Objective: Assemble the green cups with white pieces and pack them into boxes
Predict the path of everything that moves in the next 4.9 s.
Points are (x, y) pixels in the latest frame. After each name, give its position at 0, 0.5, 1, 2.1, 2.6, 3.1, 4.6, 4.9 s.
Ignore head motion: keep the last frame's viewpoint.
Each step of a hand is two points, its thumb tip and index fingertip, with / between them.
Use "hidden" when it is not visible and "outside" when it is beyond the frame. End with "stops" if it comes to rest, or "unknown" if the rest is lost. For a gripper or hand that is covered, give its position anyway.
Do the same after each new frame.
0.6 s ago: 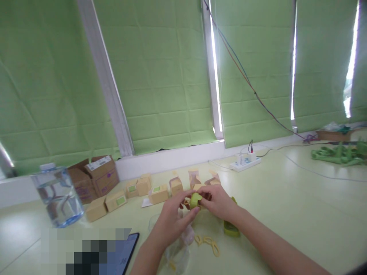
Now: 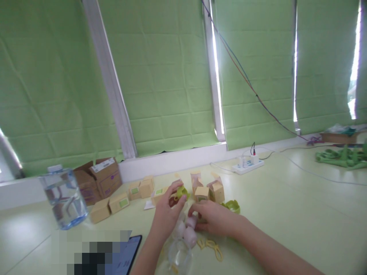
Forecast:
green cup with yellow loop: (182, 192) (180, 190) (185, 196) (188, 194) (190, 193) (192, 193) (172, 192) (173, 193)
white cylindrical piece: (192, 222) (199, 195) (194, 195) (195, 196) (195, 198) (198, 190) (177, 188) (178, 189)
clear plastic container: (179, 257) (179, 257) (179, 257) (179, 257) (179, 257) (179, 257) (181, 259) outside
left hand: (186, 196)/(184, 186) (182, 193)/(180, 182) (190, 200)/(189, 189) (192, 195)/(192, 187) (189, 197)/(192, 189) (194, 198)/(193, 187) (181, 194)/(176, 187) (182, 194)/(177, 187)
right hand: (199, 227)/(191, 218) (198, 199)/(196, 196) (196, 198)/(193, 190) (196, 203)/(191, 190) (195, 204)/(192, 197) (198, 192)/(194, 188) (192, 236)/(185, 231) (186, 262)/(180, 240)

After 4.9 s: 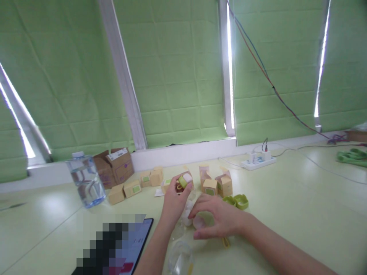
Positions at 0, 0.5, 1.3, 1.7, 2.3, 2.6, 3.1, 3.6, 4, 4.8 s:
green cup with yellow loop: (182, 182) (184, 182) (184, 183) (183, 182) (183, 181) (190, 184) (194, 188) (201, 189) stops
white cylindrical piece: (188, 178) (188, 178) (189, 179) (189, 179) (189, 176) (197, 182) (200, 188) hidden hidden hidden
clear plastic container: (180, 258) (178, 255) (196, 256) (197, 252) (207, 191) (207, 190) (208, 189) (208, 191) (207, 188) (203, 183)
left hand: (191, 183)/(186, 176) (192, 184)/(187, 176) (192, 184)/(187, 176) (192, 184)/(187, 176) (193, 184)/(187, 174) (199, 190)/(195, 175) (204, 194)/(200, 177) (202, 190)/(203, 179) (203, 191)/(201, 181) (200, 188)/(198, 178)
right hand: (195, 243)/(189, 223) outside/(177, 246) (194, 246)/(190, 233) outside/(187, 250) (203, 203)/(201, 180) (202, 197)/(201, 182) (205, 186)/(203, 184) (206, 185)/(202, 185) (204, 191)/(199, 182) (201, 197)/(201, 176)

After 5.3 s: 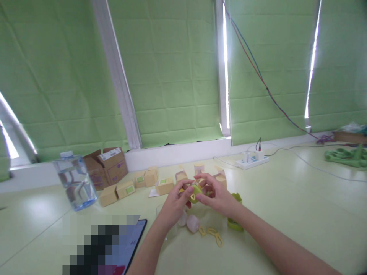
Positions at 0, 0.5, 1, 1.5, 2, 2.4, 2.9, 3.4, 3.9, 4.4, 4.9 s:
green cup with yellow loop: (195, 193) (194, 193) (195, 186) (197, 185) (192, 180) (184, 176) (169, 175) (174, 180) (183, 183) (189, 182) (183, 180)
clear plastic container: (198, 186) (197, 190) (195, 194) (195, 192) (191, 188) (184, 185) (172, 183) (177, 186) (186, 190) (193, 189) (188, 186)
small tan box with green label: (221, 181) (221, 181) (221, 181) (221, 181) (219, 184) (211, 177) (202, 206) (205, 211) (206, 214) (203, 212) (201, 210)
left hand: (194, 187)/(195, 183) (192, 184)/(196, 184) (200, 196)/(196, 183) (199, 194)/(194, 182) (194, 188)/(190, 179) (186, 182)/(185, 177) (166, 175)/(174, 178) (175, 181)/(186, 181) (189, 187)/(189, 175) (195, 188)/(192, 175) (185, 185)/(184, 172)
right hand: (197, 197)/(196, 180) (195, 197)/(193, 185) (202, 183)/(200, 188) (217, 171)/(213, 173) (216, 182)/(217, 180) (213, 175)/(211, 167) (200, 198)/(194, 194) (201, 201)/(195, 197) (201, 203)/(193, 201) (199, 207)/(196, 198) (199, 206)/(195, 190)

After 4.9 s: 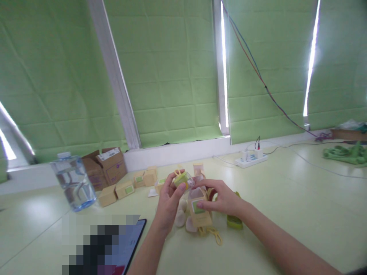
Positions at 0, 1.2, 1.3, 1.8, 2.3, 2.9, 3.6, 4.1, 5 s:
green cup with yellow loop: (182, 180) (193, 184) (193, 183) hidden hidden hidden hidden hidden hidden
clear plastic container: (186, 186) (195, 192) (195, 191) hidden hidden hidden hidden hidden hidden
small tan box with green label: (200, 210) (200, 208) (200, 208) (200, 208) (200, 202) (200, 200) (201, 201) (202, 201) (199, 197)
left hand: (184, 184)/(183, 172) (197, 191)/(193, 178) (196, 191)/(192, 176) (191, 185)/(187, 178) (197, 188)/(198, 186) (195, 188)/(193, 178) (194, 188)/(195, 185) (194, 190)/(196, 191) (192, 188)/(197, 185)
right hand: (198, 205)/(194, 189) (197, 206)/(202, 186) (197, 206)/(203, 186) (197, 203)/(199, 179) (199, 193)/(201, 185) (198, 194)/(198, 186) (198, 194)/(197, 184) (199, 194)/(198, 187) (199, 190)/(197, 182)

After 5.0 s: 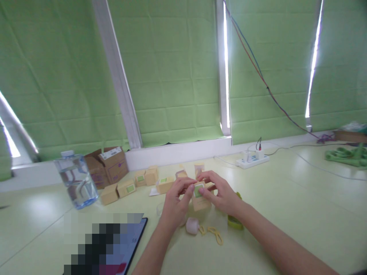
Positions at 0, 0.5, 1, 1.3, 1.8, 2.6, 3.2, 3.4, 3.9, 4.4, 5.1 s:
small tan box with green label: (200, 196) (202, 200) (206, 196) (211, 187) stops
small tan box with green label: (200, 171) (200, 171) (200, 171) (200, 171) (200, 171) (189, 169) (187, 185) (188, 184) (197, 193) (200, 201) (202, 201)
green cup: hidden hidden hidden (223, 203) (223, 203) (223, 203) hidden hidden hidden (224, 202) (204, 193)
yellow loop strap: (202, 230) (202, 230) (202, 230) (202, 230) (202, 230) (202, 230) (202, 230) (202, 224) (203, 212) (209, 203) (218, 189)
left hand: (194, 187)/(198, 185) (198, 196)/(204, 195) (191, 193)/(199, 195) (187, 191)/(195, 193) (185, 192)/(192, 194) (187, 188)/(180, 172) (184, 183)/(176, 167) (185, 185)/(182, 172) (193, 194)/(193, 187) (194, 198)/(198, 191) (206, 204)/(204, 185)
right hand: (201, 189)/(198, 182) (203, 201)/(196, 185) (206, 198)/(202, 186) (215, 187)/(210, 183) (205, 187)/(201, 185) (199, 169)/(192, 166) (202, 215)/(202, 216) (200, 233)/(201, 221) (209, 210)/(201, 211) (216, 189)/(227, 197) (203, 188)/(206, 194)

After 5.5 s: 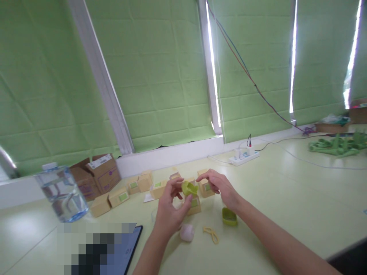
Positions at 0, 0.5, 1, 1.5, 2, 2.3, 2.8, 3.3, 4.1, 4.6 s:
green cup: (190, 189) (193, 188) (191, 189) (193, 191) (194, 192) (194, 191) (193, 192) (192, 190) (200, 195) (199, 196)
yellow loop strap: (204, 189) (197, 187) (196, 188) hidden hidden hidden hidden hidden (192, 197) (192, 198)
left hand: (190, 196)/(184, 181) (191, 195)/(189, 182) (192, 194)/(191, 180) (195, 197)/(195, 181) (195, 197)/(195, 183) (197, 198)/(194, 183) (192, 192)/(191, 183) (190, 191)/(188, 182) (191, 199)/(192, 199) (189, 196)/(186, 202)
right hand: (209, 176)/(198, 181) (199, 186)/(197, 183) (198, 192)/(195, 187) (198, 192)/(198, 193) (197, 195)/(196, 196) (195, 193)/(194, 194) (195, 192)/(193, 190) (198, 185)/(194, 180) (193, 203)/(188, 195) (192, 206)/(192, 198)

